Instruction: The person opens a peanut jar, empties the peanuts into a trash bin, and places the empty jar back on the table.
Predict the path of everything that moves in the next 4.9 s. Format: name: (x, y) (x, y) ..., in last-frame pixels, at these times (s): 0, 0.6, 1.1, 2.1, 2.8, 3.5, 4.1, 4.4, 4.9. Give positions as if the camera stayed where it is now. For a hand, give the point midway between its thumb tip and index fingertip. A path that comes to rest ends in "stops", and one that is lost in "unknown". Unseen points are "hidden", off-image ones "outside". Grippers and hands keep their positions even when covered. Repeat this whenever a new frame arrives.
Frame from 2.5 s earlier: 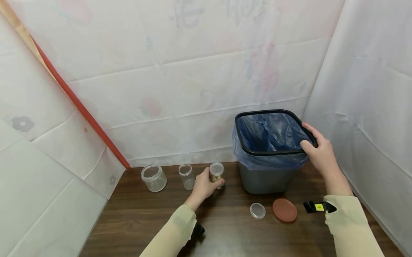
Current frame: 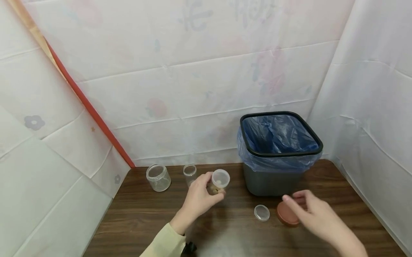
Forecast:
small clear jar of peanuts: (218, 184) (225, 202) (227, 201) (226, 211) stops
clear round plastic lid: (221, 178) (230, 197) (234, 197) (236, 207) stops
left hand: (216, 187) (223, 205) (224, 204) (222, 213) stops
right hand: (286, 194) (247, 194) (242, 192) (230, 206) (230, 205) (230, 207) stops

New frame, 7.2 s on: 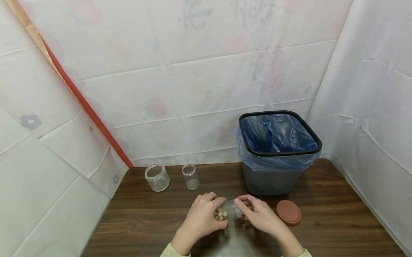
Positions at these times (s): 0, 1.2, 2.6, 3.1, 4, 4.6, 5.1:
right hand: (230, 202) (229, 204) (229, 208) (229, 211) (229, 208) stops

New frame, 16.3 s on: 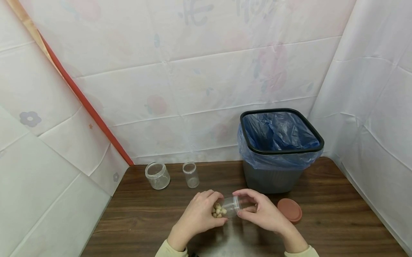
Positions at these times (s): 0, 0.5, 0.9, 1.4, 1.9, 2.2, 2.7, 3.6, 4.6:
small clear jar of peanuts: (225, 208) (224, 207) (221, 204) (215, 198) stops
clear round plastic lid: (237, 205) (239, 203) (244, 199) (244, 202) (238, 208) (238, 211) stops
left hand: (219, 212) (218, 211) (215, 208) (208, 202) stops
right hand: (230, 204) (232, 203) (237, 200) (234, 204) (231, 210) (231, 212) (231, 214) (251, 201) (321, 141)

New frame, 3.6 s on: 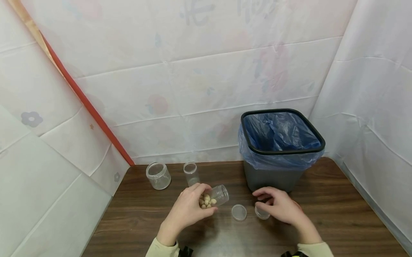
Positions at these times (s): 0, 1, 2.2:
right hand: (251, 201) (322, 142) (311, 127)

